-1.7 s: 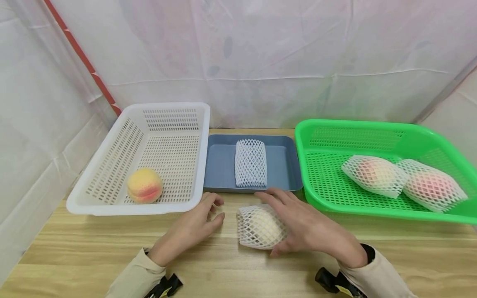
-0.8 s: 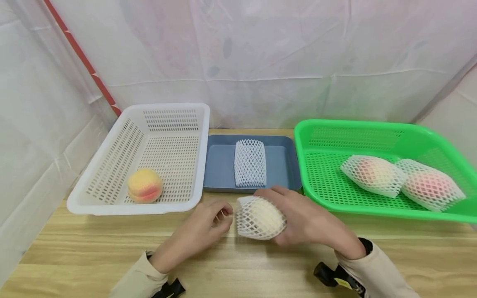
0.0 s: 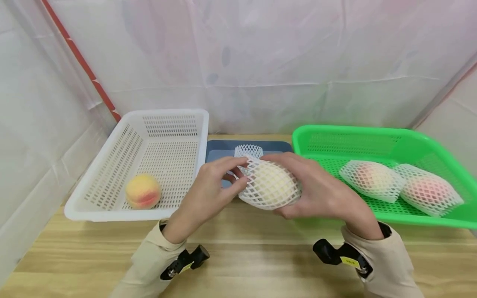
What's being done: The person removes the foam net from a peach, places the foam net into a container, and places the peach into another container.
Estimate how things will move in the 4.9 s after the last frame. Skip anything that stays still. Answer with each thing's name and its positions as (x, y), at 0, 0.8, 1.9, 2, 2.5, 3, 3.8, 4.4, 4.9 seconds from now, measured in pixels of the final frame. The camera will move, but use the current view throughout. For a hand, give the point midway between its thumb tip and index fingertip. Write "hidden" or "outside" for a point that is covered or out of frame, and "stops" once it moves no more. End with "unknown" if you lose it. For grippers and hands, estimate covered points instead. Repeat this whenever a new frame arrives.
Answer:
pale yellow peach with pink blush: (272, 184) (263, 177) (246, 166) (245, 166) (242, 164) (235, 160) (230, 157) (227, 155) (226, 154)
white foam net sleeve: (269, 184) (265, 179) (258, 168) (258, 168) (262, 168) (271, 163) (282, 159) (286, 148) (281, 140)
left hand: (256, 172) (251, 171) (245, 161) (245, 162) (245, 160) (241, 157) (237, 151) (232, 148) (231, 148)
right hand: (277, 187) (274, 180) (266, 169) (267, 169) (276, 167) (288, 161) (299, 153) (303, 143) (300, 140)

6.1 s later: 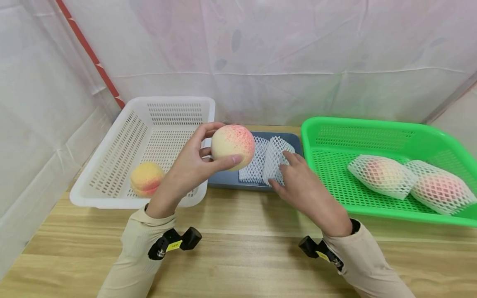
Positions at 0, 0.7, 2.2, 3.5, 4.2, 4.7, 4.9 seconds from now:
pale yellow peach with pink blush: (233, 147) (229, 144) (174, 158) (181, 179) stops
white foam net sleeve: (278, 159) (285, 156) (289, 161) stops
left hand: (239, 141) (235, 137) (180, 156) (191, 181) (193, 177) (194, 174) (192, 173)
right hand: (286, 180) (279, 171) (213, 179) stops

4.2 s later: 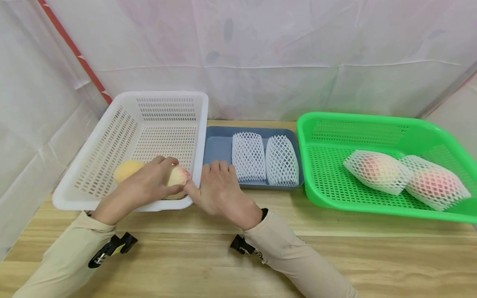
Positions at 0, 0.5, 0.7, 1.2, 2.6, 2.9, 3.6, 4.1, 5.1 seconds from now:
pale yellow peach with pink blush: (378, 170) (378, 170) (378, 170) (378, 170) (381, 171) (379, 175) (374, 184) (370, 182) (345, 156)
white foam net sleeve: (377, 171) (377, 171) (377, 171) (377, 171) (377, 171) (374, 174) (367, 181) (364, 180) (337, 153)
left hand: (185, 177) (186, 174) (184, 173) (183, 172) (315, 181) (318, 184) (319, 188) (320, 188) (298, 162)
right hand: (204, 182) (205, 183) (205, 181) (204, 182) (389, 162) unknown

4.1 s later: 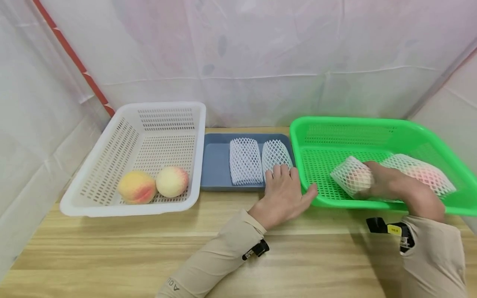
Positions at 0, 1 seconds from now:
pale yellow peach with pink blush: (360, 180) (333, 155)
white foam net sleeve: (354, 178) (327, 152)
left hand: (313, 187) (291, 162)
right hand: (371, 182) (341, 155)

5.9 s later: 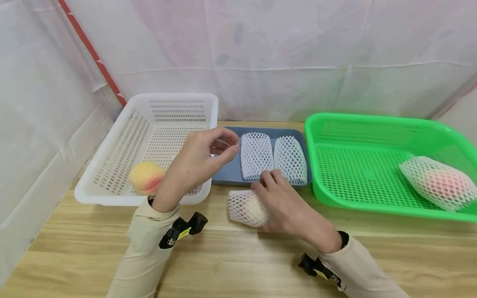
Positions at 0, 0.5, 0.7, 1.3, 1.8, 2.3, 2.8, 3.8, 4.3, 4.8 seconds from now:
pale yellow peach with pink blush: (257, 209) (260, 188) (266, 167) (270, 160) (264, 156) (255, 157) (245, 152) (230, 143) (207, 131) (203, 129)
white foam net sleeve: (250, 208) (253, 187) (259, 166) (265, 157) (263, 158) (261, 155) (252, 149) (259, 142) (263, 141) (266, 139)
left hand: (245, 146) (243, 147) (243, 150) (248, 149) (256, 163) (247, 155) (240, 142) (227, 129) (210, 118) (205, 115)
right hand: (265, 210) (264, 192) (269, 169) (271, 158) (271, 157) (267, 157) (273, 150) (303, 132) (307, 132) (307, 131)

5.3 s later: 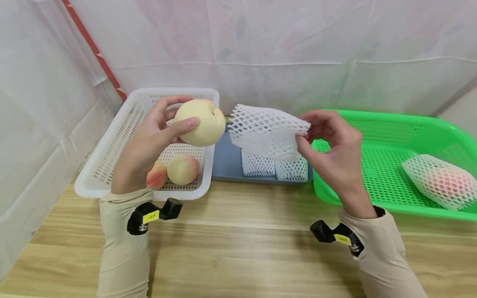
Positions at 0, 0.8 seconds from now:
pale yellow peach with pink blush: (200, 123) (183, 115)
left hand: (199, 108) (179, 102)
right hand: (310, 127) (270, 144)

